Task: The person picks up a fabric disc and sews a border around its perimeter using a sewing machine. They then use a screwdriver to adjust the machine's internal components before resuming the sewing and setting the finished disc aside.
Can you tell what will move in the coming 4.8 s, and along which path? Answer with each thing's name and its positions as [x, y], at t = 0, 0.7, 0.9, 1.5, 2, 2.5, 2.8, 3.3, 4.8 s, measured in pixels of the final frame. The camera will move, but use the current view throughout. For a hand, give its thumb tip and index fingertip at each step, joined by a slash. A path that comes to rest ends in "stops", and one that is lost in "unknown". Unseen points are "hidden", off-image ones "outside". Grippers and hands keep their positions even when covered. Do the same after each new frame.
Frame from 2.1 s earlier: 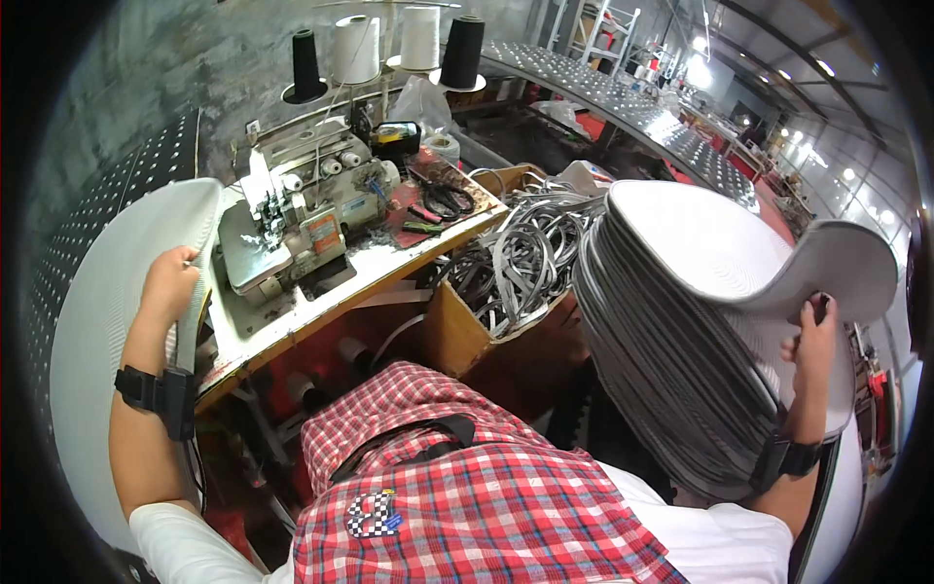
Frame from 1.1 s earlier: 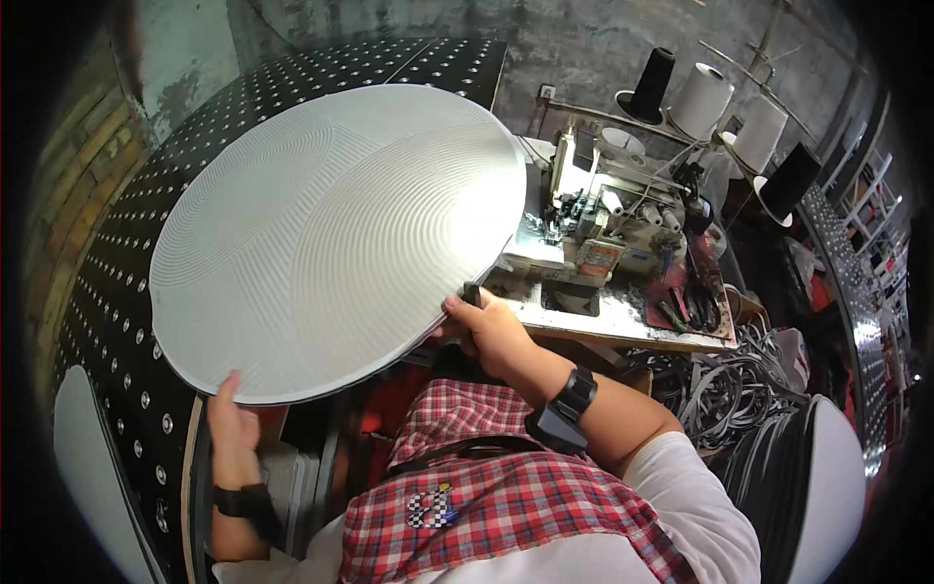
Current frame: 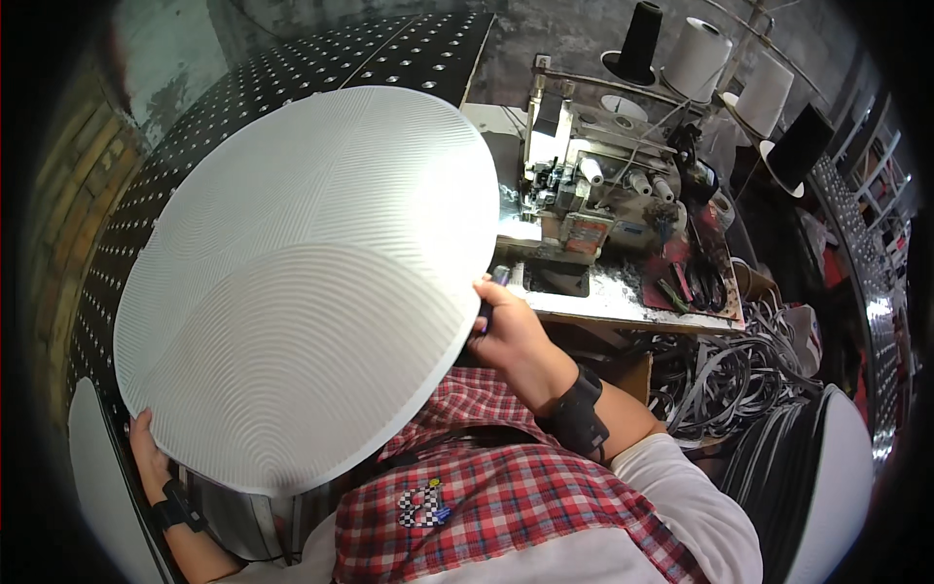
grey patterned fabric disc: [306, 270] [335, 253] [338, 252] [345, 252] stops
dark thread snips: [495, 288] [534, 266] [534, 266] [535, 278] [526, 303] [533, 303] [560, 297] [566, 320] [546, 404]
grey fabric offcut strip: hidden hidden hidden hidden [551, 254] [551, 254] [559, 262] [548, 298] [498, 389]
left hand: [146, 409]/[147, 396] [169, 387]/[171, 377] [175, 395]/[177, 384] [222, 425]/[228, 412] [286, 448]/[297, 434] [264, 450]/[270, 431] [260, 448]/[263, 427] [247, 434]/[251, 415] [257, 432]/[258, 411]
right hand: [475, 278]/[471, 273] [515, 259]/[510, 270] [516, 258]/[511, 273] [510, 272]/[514, 292] [501, 303]/[502, 314] [510, 304]/[511, 315] [533, 292]/[542, 309] [570, 330]/[570, 306] [552, 413]/[549, 399]

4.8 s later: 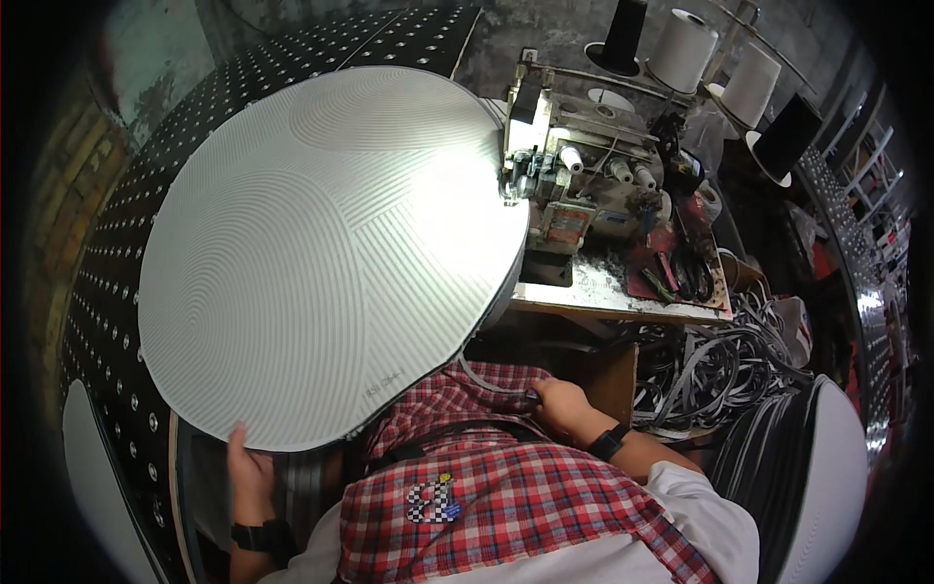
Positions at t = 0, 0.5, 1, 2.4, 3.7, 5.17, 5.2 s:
grey fabric offcut strip: [482, 380] [484, 380] [489, 369] [489, 358] [504, 385] [504, 334] [501, 337]
left hand: [243, 427]/[245, 406] [236, 425]/[240, 406] [256, 429]/[264, 409] [248, 422]/[252, 399] [259, 431]/[265, 412] [260, 428]/[271, 411] [269, 430]/[279, 412]
right hand: [538, 405]/[536, 391] [532, 328]/[529, 320] [513, 349]/[513, 347] [520, 328]/[519, 318] [509, 397]/[509, 381] [533, 335]/[529, 326] [528, 328]/[524, 318]

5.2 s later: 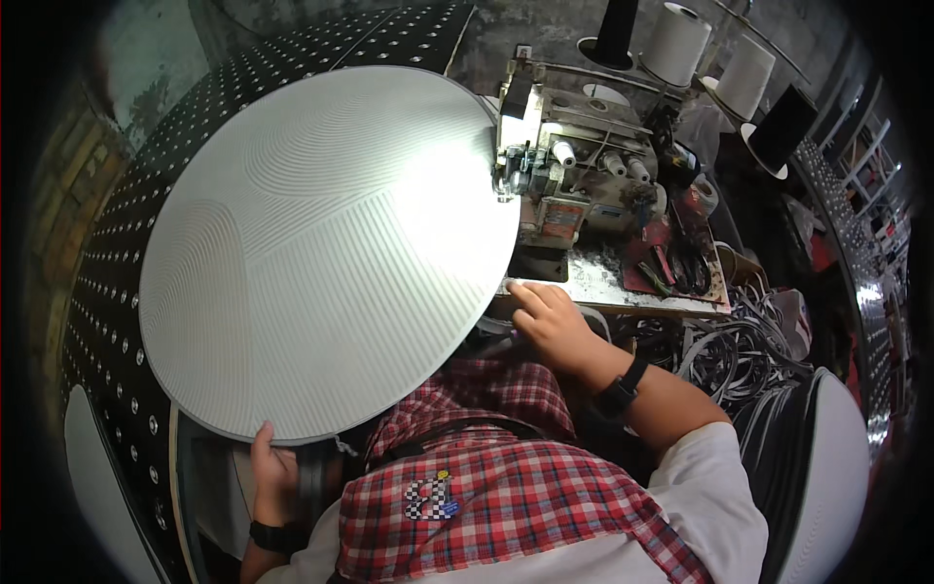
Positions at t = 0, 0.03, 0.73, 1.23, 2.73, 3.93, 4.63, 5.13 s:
grey patterned fabric disc: [327, 241] [327, 241] [328, 236] [329, 234] [327, 215] [311, 150] [324, 147] [327, 146]
dark thread snips: hidden hidden [486, 362] hidden [470, 274] hidden [460, 175] [461, 174]
grey fabric offcut strip: [496, 330] [493, 333] [465, 362] [451, 360] [467, 344] [559, 332] hidden hidden
left hand: [259, 428]/[270, 411] [269, 430]/[279, 412] [275, 410]/[284, 392] [340, 393]/[357, 397] [430, 284]/[440, 289] [427, 166]/[437, 152] [448, 155]/[451, 149] [443, 152]/[447, 146]
right hand: [529, 331]/[525, 322] [523, 324]/[519, 314] [490, 373]/[484, 349] [428, 371]/[436, 332] [466, 245]/[468, 255] [603, 323]/[611, 315] [476, 156]/[451, 173] [472, 157]/[450, 170]

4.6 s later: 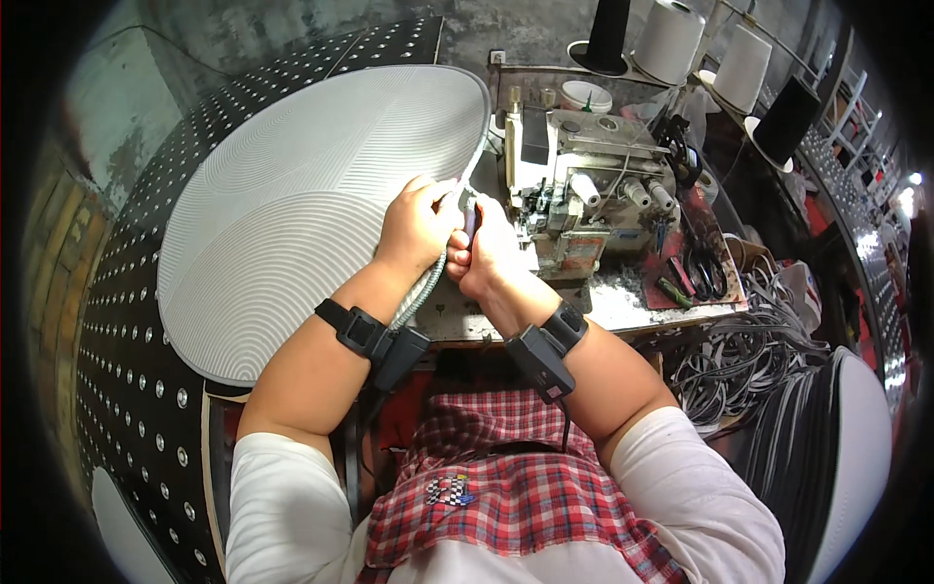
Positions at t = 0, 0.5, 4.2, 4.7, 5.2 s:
grey patterned fabric disc: [314, 201] [316, 200] [858, 450] stops
grey patterned fabric disc: [124, 529] [124, 529] [244, 426] [292, 354] [322, 319]
dark thread snips: [470, 219] [471, 218] [523, 338] [492, 325] [534, 286]
left hand: [454, 198]/[455, 189] [448, 196]/[451, 187] [282, 185]/[272, 156] [215, 526]/[226, 548] [213, 498]/[220, 487]
right hand: [484, 194]/[461, 219] [480, 197]/[460, 217] [501, 344]/[490, 348] [462, 329]/[452, 343] [510, 285]/[487, 283]

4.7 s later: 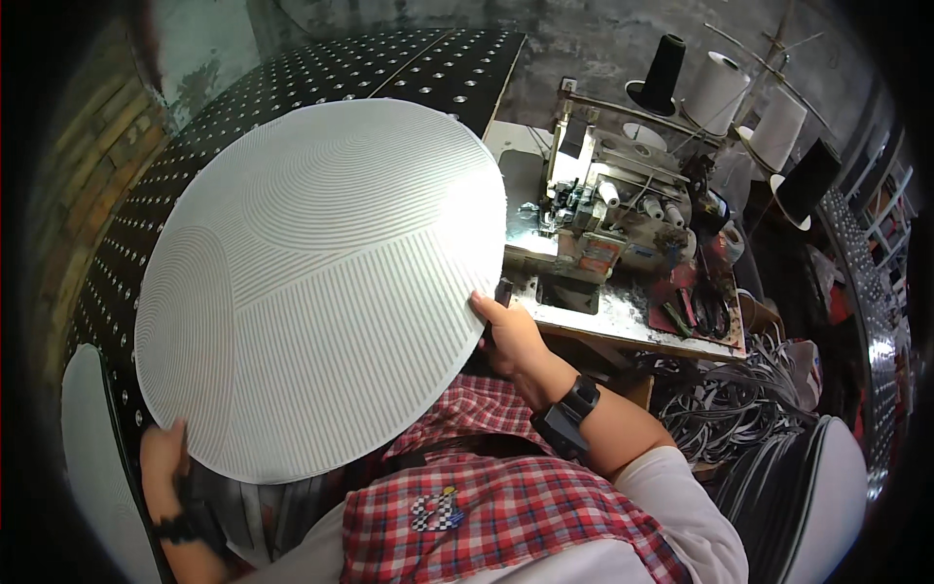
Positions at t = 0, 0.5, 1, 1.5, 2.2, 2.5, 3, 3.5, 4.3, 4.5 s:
grey patterned fabric disc: [318, 280] [355, 257] [361, 254] [360, 252] [360, 255] [351, 260] stops
dark thread snips: [502, 295] [548, 278] [546, 285] [533, 308] [531, 312] [537, 315] [540, 308] [534, 327] [536, 320] [535, 319]
left hand: [185, 420]/[186, 446] [193, 394]/[203, 390] [210, 403]/[221, 400] [255, 419]/[267, 409] [303, 434]/[325, 438] [235, 416]/[251, 398] [274, 430]/[288, 414] [316, 448]/[317, 434] [298, 430]/[310, 418] [267, 411]/[288, 400]
right hand: [475, 291]/[463, 303] [527, 271]/[507, 266] [523, 277]/[514, 281] [512, 298]/[510, 317] [505, 308]/[503, 324] [514, 311]/[507, 322] [517, 303]/[513, 314] [508, 323]/[506, 334] [512, 318]/[514, 332] [512, 318]/[513, 331]

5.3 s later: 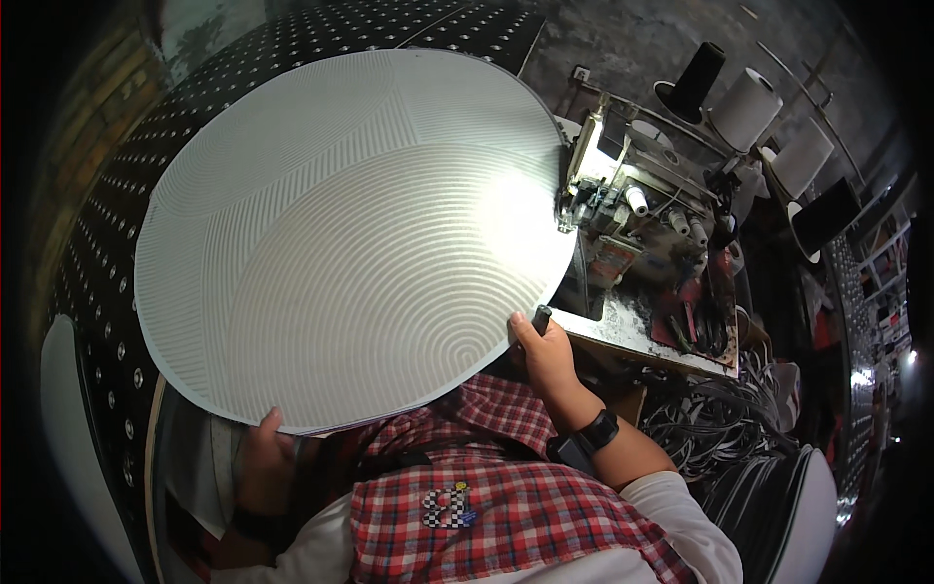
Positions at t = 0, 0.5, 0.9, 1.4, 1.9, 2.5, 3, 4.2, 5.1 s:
grey patterned fabric disc: [350, 229] [353, 226] [355, 223] [362, 209] [367, 196] [392, 131] [387, 123] [374, 111] [384, 109]
dark thread snips: [540, 320] [540, 321] [588, 300] [593, 284] [609, 290] [644, 348] [663, 382] [517, 210] [500, 184]
grey fabric offcut strip: [578, 270] [578, 270] [572, 271] [577, 264] [588, 271] [647, 356] [615, 375] hidden hidden
left hand: [276, 415]/[285, 399] [270, 407]/[293, 388] [287, 405]/[298, 388] [286, 383]/[279, 347] [285, 353]/[279, 322] [263, 205]/[257, 189] [226, 178]/[227, 176] [486, 156]/[488, 144] [484, 156]/[488, 139]
right hand: [516, 315]/[512, 326] [518, 316]/[513, 332] [575, 284]/[572, 293] [567, 279]/[576, 290] [586, 290]/[597, 304] [695, 419]/[701, 416] [671, 395]/[678, 392] [532, 181]/[501, 207] [512, 170]/[495, 180]

